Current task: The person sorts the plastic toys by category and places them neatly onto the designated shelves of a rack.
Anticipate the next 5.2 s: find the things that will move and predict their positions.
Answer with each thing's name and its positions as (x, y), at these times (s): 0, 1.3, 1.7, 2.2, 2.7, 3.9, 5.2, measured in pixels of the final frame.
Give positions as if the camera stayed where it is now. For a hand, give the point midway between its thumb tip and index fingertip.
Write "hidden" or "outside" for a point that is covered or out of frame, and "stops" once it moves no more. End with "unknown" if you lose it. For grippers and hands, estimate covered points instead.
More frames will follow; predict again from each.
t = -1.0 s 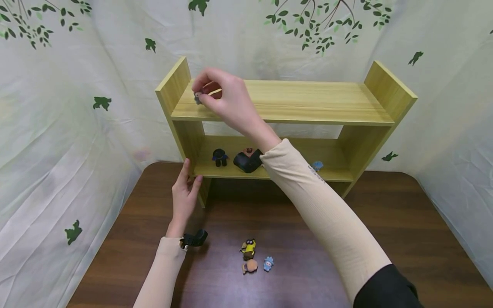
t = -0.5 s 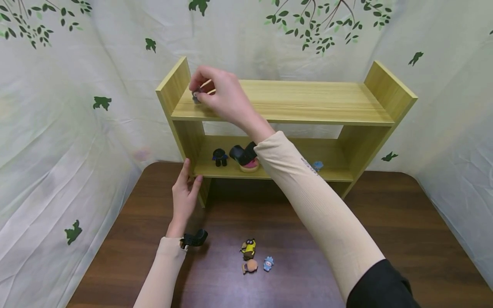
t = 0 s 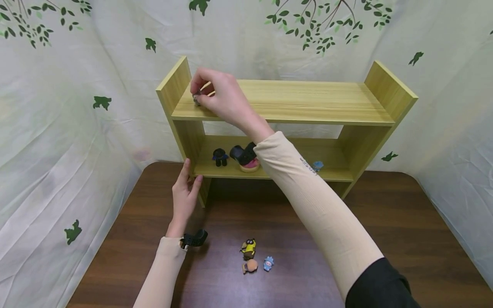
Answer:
right hand: (188, 95) (205, 98) (217, 122) (234, 153) (242, 178) (244, 238) (238, 248)

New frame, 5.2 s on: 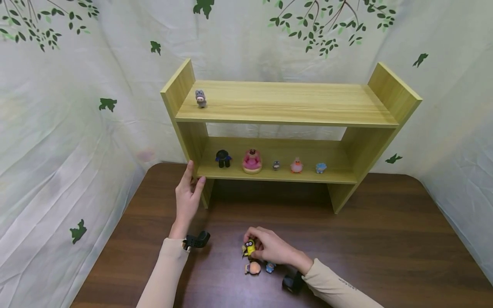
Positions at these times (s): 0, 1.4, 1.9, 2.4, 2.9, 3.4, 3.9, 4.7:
yellow minion figurine: (250, 248) (252, 227) (255, 201) (256, 175) (256, 158) (250, 132) (246, 113) (242, 95)
right hand: (241, 249) (245, 222) (248, 197) (249, 170) (248, 153) (243, 128) (237, 107) (233, 88)

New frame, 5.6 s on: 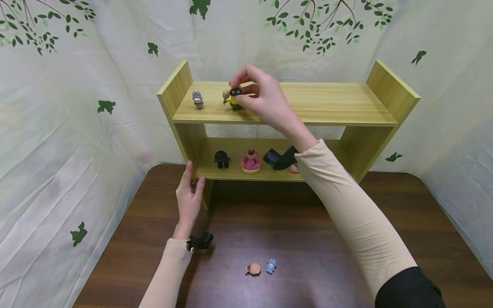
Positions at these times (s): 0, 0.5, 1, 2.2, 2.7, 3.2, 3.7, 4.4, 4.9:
right hand: (228, 92) (229, 88) (246, 84) (253, 159) (250, 205) (248, 233) (247, 259) (245, 273) (244, 271)

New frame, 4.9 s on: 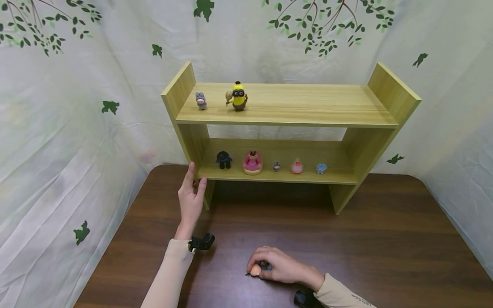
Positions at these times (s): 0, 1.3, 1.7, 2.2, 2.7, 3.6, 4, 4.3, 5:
pink sheep figurine: (255, 269) (263, 230) (267, 216) (274, 196) (279, 176) (289, 135) (293, 117) (295, 107) (290, 97)
right hand: (245, 272) (255, 227) (259, 212) (266, 192) (271, 172) (283, 128) (287, 110) (288, 98) (281, 88)

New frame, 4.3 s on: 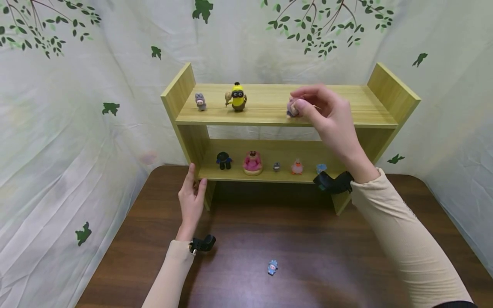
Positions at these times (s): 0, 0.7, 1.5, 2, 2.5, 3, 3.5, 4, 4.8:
pink sheep figurine: (293, 108) (289, 98) (285, 103) stops
right hand: (287, 99) (280, 89) (277, 92) (286, 87) (300, 91) (312, 109) (304, 146) (293, 186) (273, 245)

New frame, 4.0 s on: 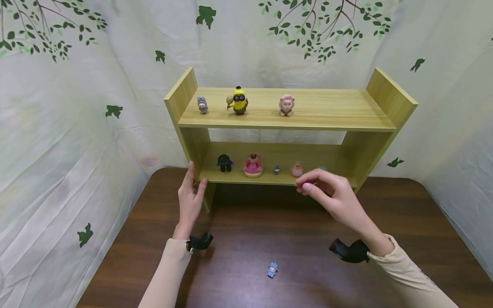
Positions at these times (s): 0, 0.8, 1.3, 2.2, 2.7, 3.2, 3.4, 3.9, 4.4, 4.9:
small blue figurine with pink face: (273, 269) (273, 269) (273, 269) (271, 273) (275, 264) (289, 232) (297, 218) (309, 192) (317, 174) (326, 149)
right hand: (293, 187) (273, 246) (269, 263) (261, 271) (265, 262) (280, 229) (288, 216) (302, 191) (310, 170) (321, 145)

